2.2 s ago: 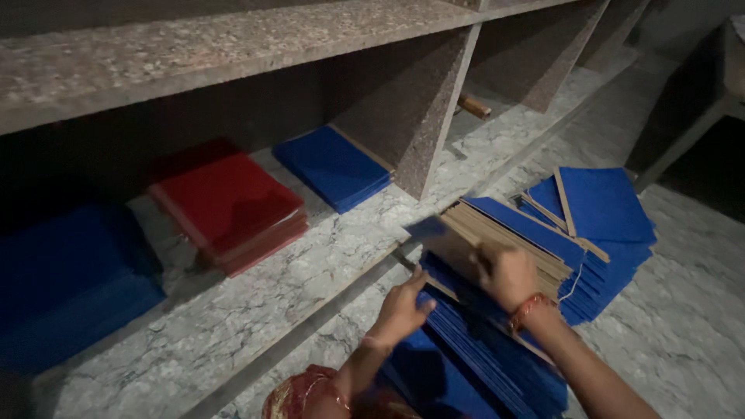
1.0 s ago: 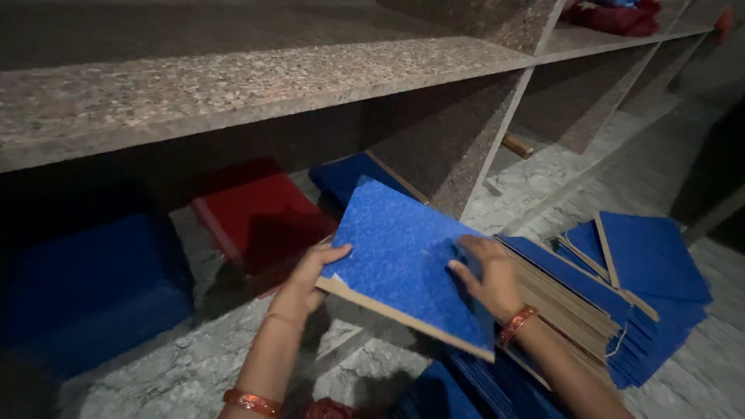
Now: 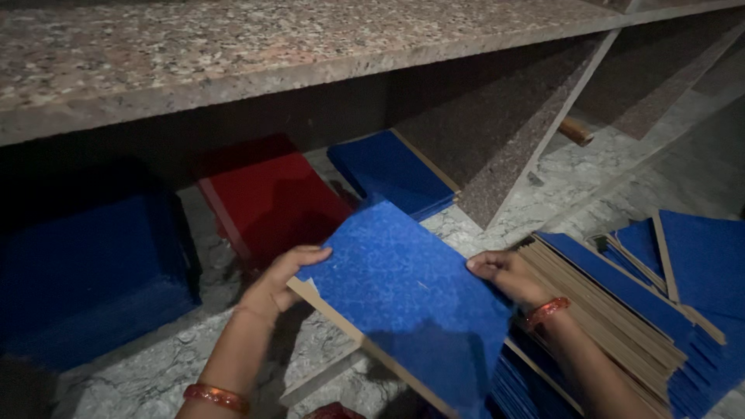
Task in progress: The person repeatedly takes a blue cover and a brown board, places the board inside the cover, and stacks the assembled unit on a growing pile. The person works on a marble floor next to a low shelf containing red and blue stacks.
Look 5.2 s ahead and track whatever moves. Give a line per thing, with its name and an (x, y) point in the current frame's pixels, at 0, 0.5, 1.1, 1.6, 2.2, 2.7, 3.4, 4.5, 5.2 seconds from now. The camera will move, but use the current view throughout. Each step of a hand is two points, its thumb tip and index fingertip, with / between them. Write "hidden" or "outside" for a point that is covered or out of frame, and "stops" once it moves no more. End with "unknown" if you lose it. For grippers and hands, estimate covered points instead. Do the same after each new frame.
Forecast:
blue-covered board with tan edge: (405, 300) (386, 208) (407, 223) (424, 223) (417, 204) (399, 168) (393, 170) (415, 198) (415, 198)
left hand: (328, 249)/(342, 254) (361, 246)/(356, 231) (362, 238)/(376, 233) (380, 255)/(390, 249) (395, 257)/(389, 232) (378, 270)/(359, 244) (383, 275)/(365, 254) (507, 328)/(478, 291) (505, 343)/(476, 303)
right hand: (473, 268)/(470, 272) (485, 251)/(477, 252) (460, 258)/(453, 241) (523, 234)/(492, 240) (450, 245)/(453, 251) (432, 200)/(432, 203) (427, 219)/(430, 220) (520, 347)/(519, 344) (506, 364)/(522, 344)

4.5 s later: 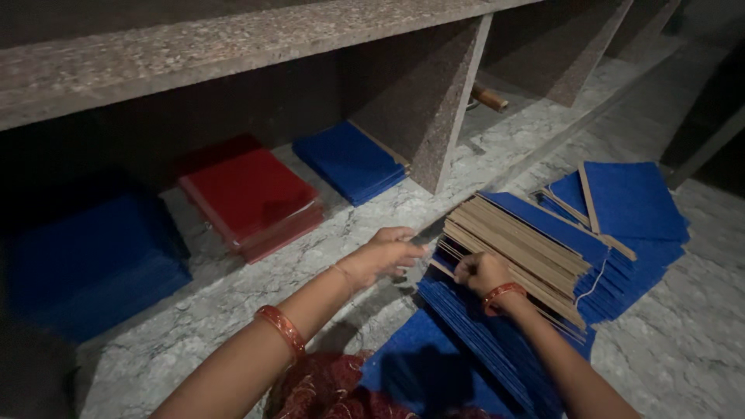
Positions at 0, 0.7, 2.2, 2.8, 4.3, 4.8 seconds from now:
blue-covered board with tan edge: hidden hidden (502, 290) (503, 269) (354, 174) (357, 167)
left hand: (428, 249)/(413, 232) (428, 260)/(412, 241) (418, 255)/(407, 244) (416, 247)/(411, 239) (344, 214)/(339, 195) (341, 215)/(323, 200)
right hand: (462, 280)/(461, 277) (450, 294)/(462, 276) (468, 274)/(465, 266) (474, 262)/(476, 253) (427, 198)/(416, 203) (389, 202)/(391, 206)

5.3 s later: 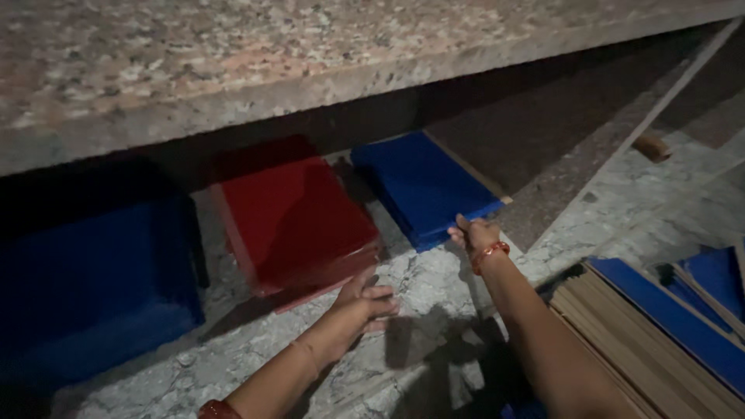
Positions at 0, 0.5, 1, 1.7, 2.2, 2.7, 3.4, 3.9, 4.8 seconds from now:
blue-covered board with tan edge: hidden hidden hidden hidden outside outside (596, 398) (526, 306) (474, 231)
left hand: (392, 301)/(374, 268) (388, 305)/(368, 272) (398, 314)/(382, 282) (530, 403)/(535, 368) (537, 409)/(538, 372) (527, 343)/(495, 275) (425, 254)/(438, 261) (417, 268)/(423, 259) (466, 308)/(410, 255)
right hand: (459, 216)/(460, 221) (454, 221)/(453, 224) (460, 240)/(463, 240) (569, 383)/(568, 370) (560, 409)/(559, 399) (593, 358)/(612, 355) (692, 389)/(662, 348) (628, 314)/(625, 298) (495, 273)/(501, 279)

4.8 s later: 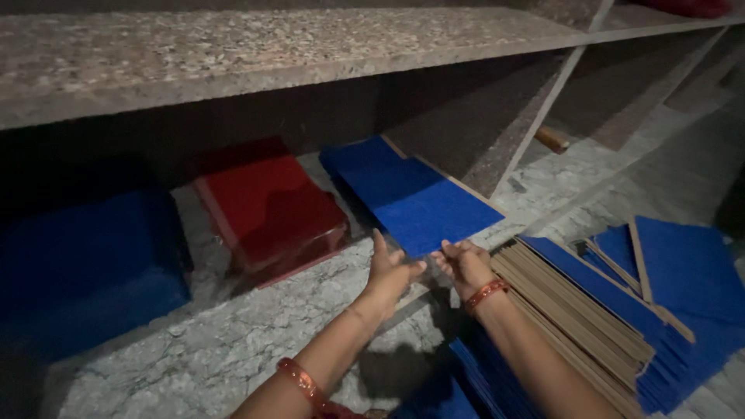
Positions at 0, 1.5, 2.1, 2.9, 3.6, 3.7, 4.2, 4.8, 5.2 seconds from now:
blue-covered board with tan edge: (421, 204) (376, 170) (413, 208) stops
blue-covered board with tan edge: hidden hidden hidden hidden (556, 382) (555, 380) (573, 344) (453, 266) (482, 255)
left hand: (420, 266)/(374, 232) (368, 290)/(337, 255) (455, 326)/(450, 290) (462, 393)/(482, 346) (465, 401)/(467, 369) (469, 398)/(471, 365) (493, 332)/(482, 315) (355, 228)/(427, 240) (418, 258)/(426, 249)
right hand: (444, 243)/(448, 247) (408, 226)/(409, 231) (481, 283)/(478, 275) (513, 343)/(519, 335) (519, 346)/(522, 348) (523, 358)/(528, 352) (558, 337)/(572, 340) (550, 295)/(525, 284) (577, 261)/(566, 254)

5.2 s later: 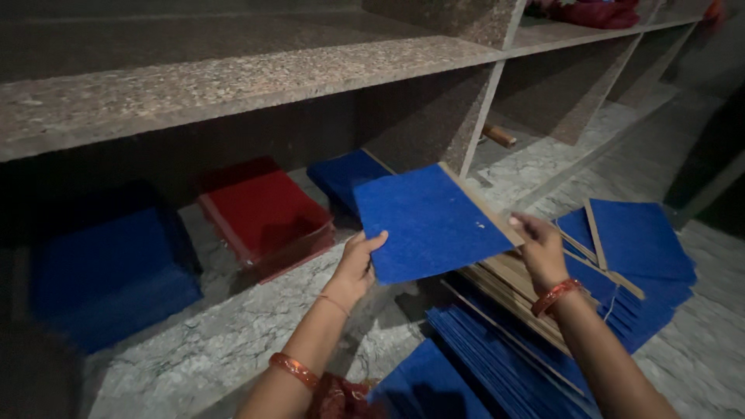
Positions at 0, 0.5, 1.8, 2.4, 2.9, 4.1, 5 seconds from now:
blue-covered board with tan edge: (433, 223) (383, 196) (334, 166) (338, 176) stops
blue-covered board with tan edge: hidden hidden hidden hidden hidden (509, 330) (390, 246)
left hand: (384, 233)/(392, 227) (381, 234)/(376, 226) (347, 269)/(344, 261) (367, 271)/(360, 259) (446, 323)/(446, 285) (425, 334)/(426, 321) (314, 230)/(367, 241)
right hand: (509, 222)/(504, 219) (441, 256)/(442, 260) (392, 204)/(392, 206) (416, 228)/(415, 222) (468, 297)/(469, 292) (485, 309)/(489, 312) (437, 261)/(425, 250)

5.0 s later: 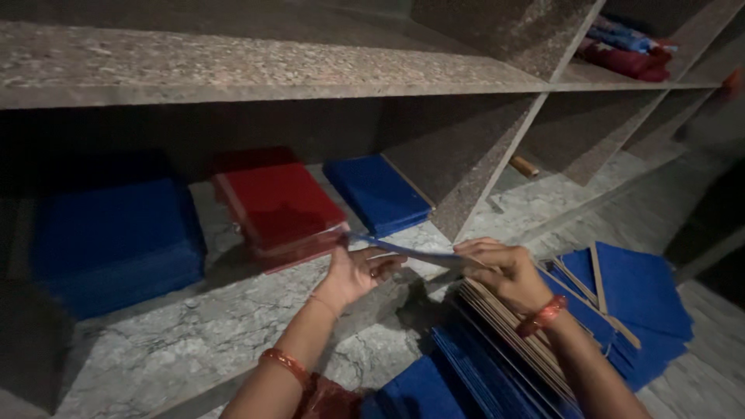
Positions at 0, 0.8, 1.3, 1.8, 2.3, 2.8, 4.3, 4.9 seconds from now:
blue-covered board with tan edge: (417, 253) (432, 225) (413, 233) (406, 204) (384, 183) (383, 185) (385, 192) (385, 192)
blue-covered board with tan edge: hidden hidden hidden hidden hidden hidden (514, 361) (484, 291)
left hand: (339, 224)/(390, 244) (385, 234)/(389, 220) (383, 243)/(386, 234) (379, 256)/(365, 245) (368, 270)/(357, 258) (375, 266)/(363, 256) (455, 364)/(459, 346) (397, 270)/(413, 286)
right hand: (467, 275)/(456, 263) (489, 272)/(486, 272) (458, 274)/(454, 275) (440, 238)/(439, 240) (417, 212)/(415, 216) (421, 215)/(420, 215) (489, 341)/(488, 336) (499, 290)/(512, 290)

